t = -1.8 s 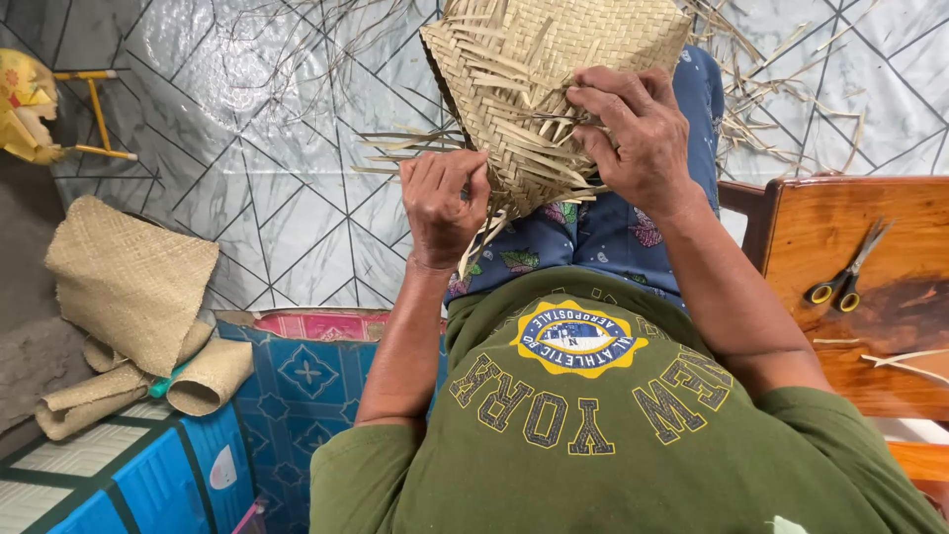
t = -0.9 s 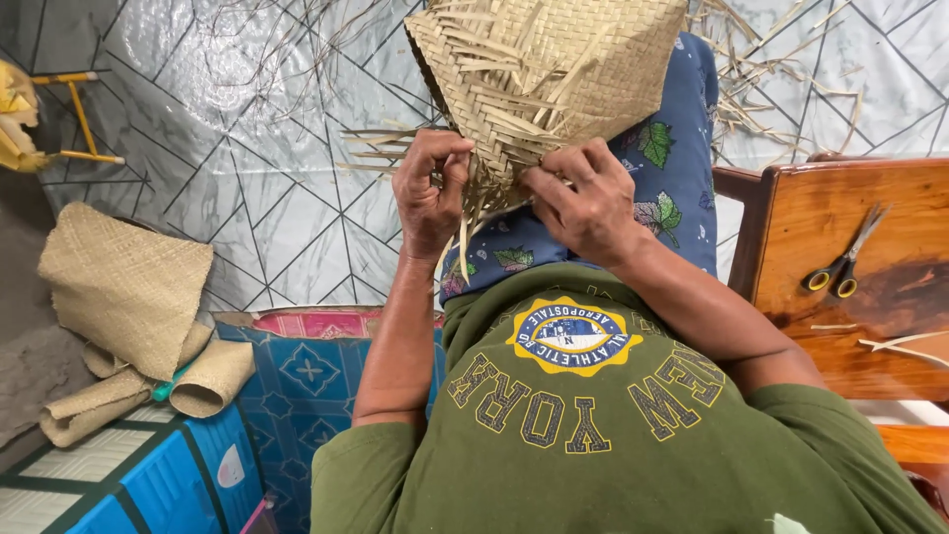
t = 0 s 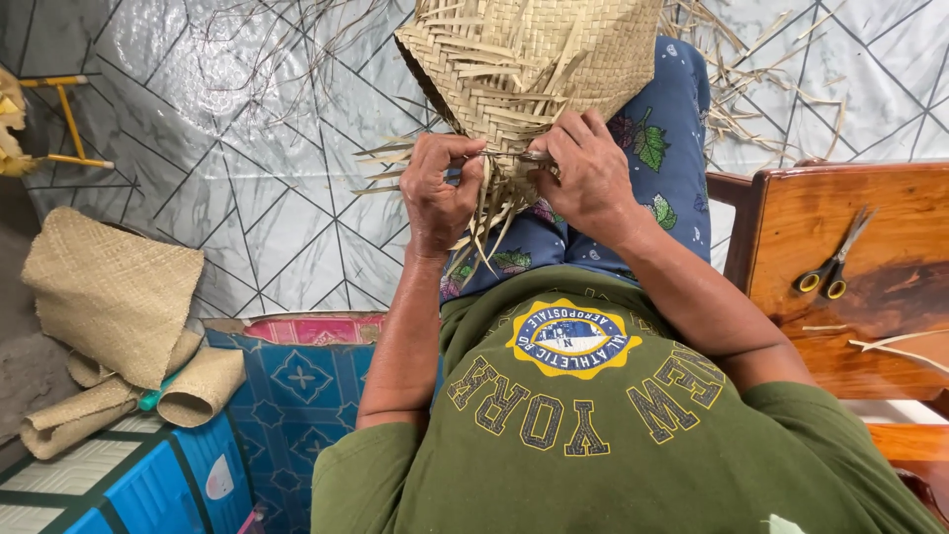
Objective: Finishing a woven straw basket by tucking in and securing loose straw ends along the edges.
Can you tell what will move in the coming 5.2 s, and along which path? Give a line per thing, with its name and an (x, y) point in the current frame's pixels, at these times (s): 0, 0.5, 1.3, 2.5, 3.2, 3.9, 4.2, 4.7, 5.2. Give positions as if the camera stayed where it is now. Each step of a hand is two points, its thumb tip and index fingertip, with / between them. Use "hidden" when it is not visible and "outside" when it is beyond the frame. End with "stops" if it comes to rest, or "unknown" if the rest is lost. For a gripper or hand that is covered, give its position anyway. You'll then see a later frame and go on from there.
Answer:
small metal weaving tool: (519, 154) (525, 158) (538, 164) (529, 162) (544, 138) (521, 160) (522, 147) (533, 140) (520, 154)
left hand: (477, 152)/(484, 144) (480, 153)/(490, 146) (493, 152)/(501, 154) (464, 166)/(472, 160) (512, 167)/(506, 177) (495, 154)/(481, 159) (443, 154)/(426, 116) (457, 138)/(453, 130) (463, 137)/(459, 129)
right hand: (530, 166)/(539, 154) (532, 180)/(543, 157) (550, 148)/(548, 157) (537, 150)/(538, 150) (527, 139)/(551, 142) (524, 161)/(536, 162) (519, 154)/(533, 151) (523, 148)/(534, 152) (531, 152)/(533, 150)

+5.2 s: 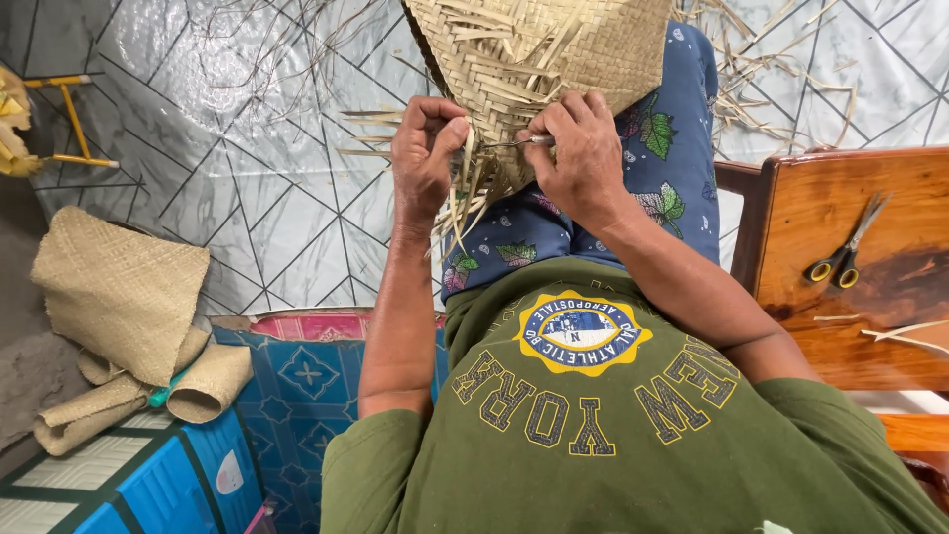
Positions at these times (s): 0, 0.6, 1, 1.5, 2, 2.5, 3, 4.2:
small metal weaving tool: (522, 141) (537, 129) (538, 132) (533, 131) (533, 134) (523, 147) (546, 128) (567, 143)
left hand: (463, 125)/(458, 117) (456, 141)/(464, 130) (459, 146)/(463, 138) (459, 132)/(466, 135) (462, 134)/(467, 128) (495, 139)/(470, 118) (496, 141)/(467, 119) (446, 138)/(452, 137)
right hand: (533, 140)/(534, 137) (530, 141)/(538, 143) (530, 142)/(535, 142) (533, 137)/(538, 139) (532, 142)/(540, 143) (534, 142)/(534, 137) (535, 133)/(546, 141) (547, 134)/(574, 153)

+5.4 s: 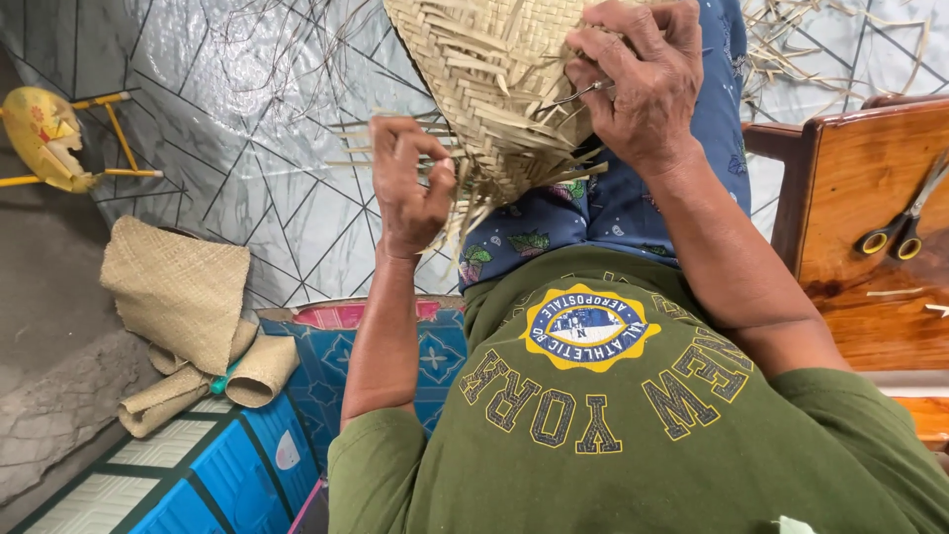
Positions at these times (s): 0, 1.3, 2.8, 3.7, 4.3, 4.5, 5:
woven straw basket: (522, 71) (530, 67) (528, 61) (529, 60) (528, 60) (527, 60) (533, 53)
small metal weaving tool: (581, 93) (590, 99) (582, 110) (586, 110) (584, 109) (588, 111) (524, 202)
left hand: (441, 166)/(439, 164) (447, 144)/(455, 146) (401, 156)/(402, 135) (460, 147)/(456, 138) (456, 142)/(460, 138) (461, 140)/(462, 148) (465, 146)/(473, 156)
right hand: (569, 57)/(569, 41) (578, 66)/(574, 51) (576, 70)/(573, 48) (579, 72)/(576, 50) (576, 72)/(572, 51) (569, 78)/(574, 47) (516, 153)/(515, 153)

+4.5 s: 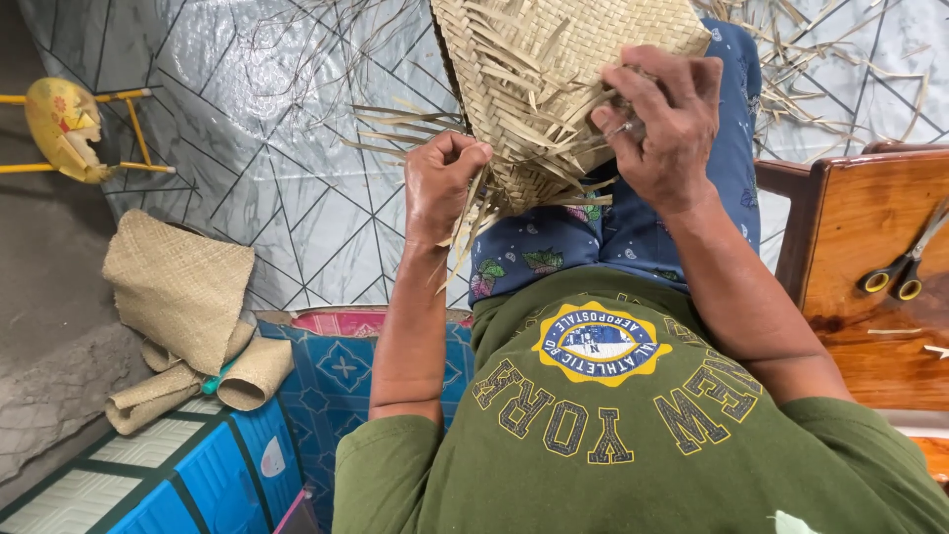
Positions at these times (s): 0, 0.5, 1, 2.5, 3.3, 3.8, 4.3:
small metal weaving tool: (611, 133) (543, 214) hidden (573, 179) (567, 177) (555, 161) (548, 175)
left hand: (485, 152)/(485, 159) (490, 157)/(497, 167) (483, 144)/(485, 156) (492, 156)/(480, 144) (512, 162)/(492, 155) stops
right hand: (595, 101)/(603, 73) (539, 167)/(538, 167) (536, 195)/(548, 202) (589, 181)/(581, 170) (575, 172)/(568, 163) (564, 162)/(560, 154) (554, 169)/(546, 168)

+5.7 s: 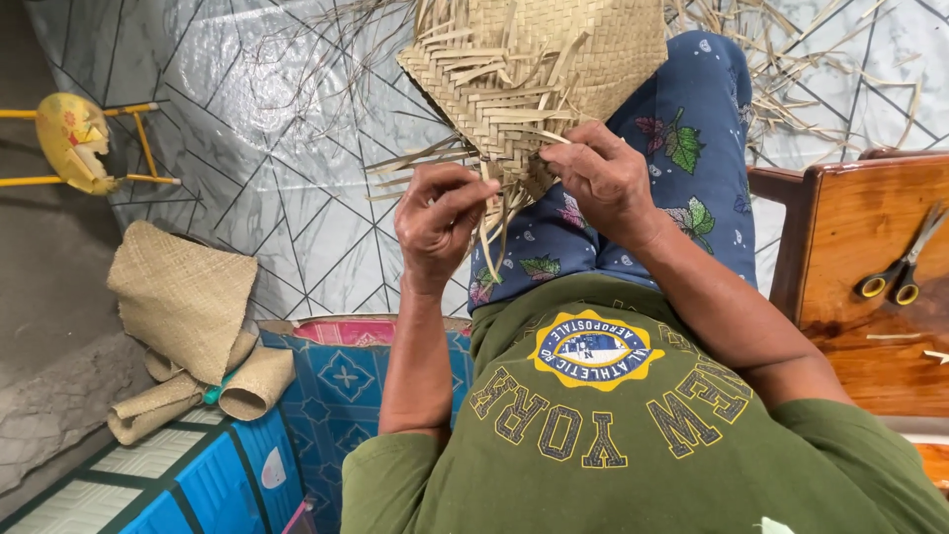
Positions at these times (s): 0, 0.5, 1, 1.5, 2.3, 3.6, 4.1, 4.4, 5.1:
small metal weaving tool: (540, 156) (536, 160) (532, 159) (533, 158) (532, 160) (537, 159) (548, 162) (569, 167) (604, 168)
left hand: (490, 190)/(497, 188) (475, 192)/(469, 187) (474, 180)/(468, 181) (475, 181)/(468, 180) (473, 180)/(467, 181) (498, 150)/(463, 124) (489, 158)/(475, 163) (488, 153)/(477, 159) (481, 137)/(485, 153)
right hand: (551, 152)/(542, 152) (546, 162)/(538, 162) (544, 160)/(537, 156) (544, 159)/(539, 155) (541, 161)/(536, 156) (551, 162)/(539, 158) (564, 164)/(557, 164) (590, 165)/(579, 163) (631, 177)/(623, 168)

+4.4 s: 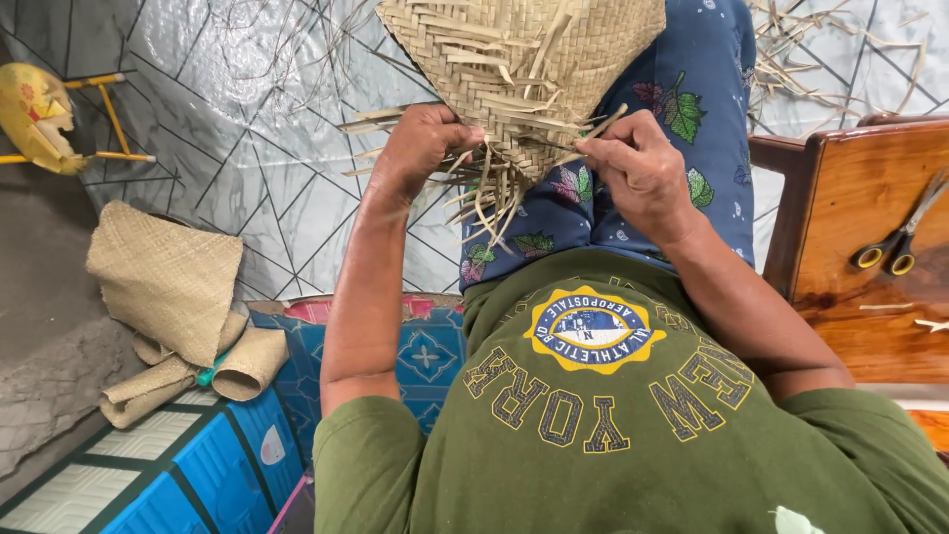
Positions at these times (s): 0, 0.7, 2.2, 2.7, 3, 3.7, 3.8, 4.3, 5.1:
woven straw basket: (520, 62) (521, 61) (528, 54) (525, 47) (526, 44) (558, 99) (556, 98) (552, 89) (548, 83)
small metal weaving tool: (566, 148) (602, 150) (591, 156) (587, 150) (595, 153) (613, 215) (642, 214) hidden hidden
left hand: (481, 134)/(470, 141) (474, 118)/(479, 134) (497, 116)/(495, 126) (497, 118)/(495, 134) (511, 121)/(504, 130) (486, 148)/(460, 132) (483, 150)/(455, 129) (460, 126)/(454, 160) (423, 119)/(460, 134)
right hand: (588, 147)/(577, 145) (630, 159)/(622, 149) (616, 159)/(606, 153) (616, 161)/(608, 146) (616, 163)/(607, 151) (635, 200)/(630, 187) (634, 210)/(639, 195) (547, 210)/(524, 200) (549, 199)/(530, 190)

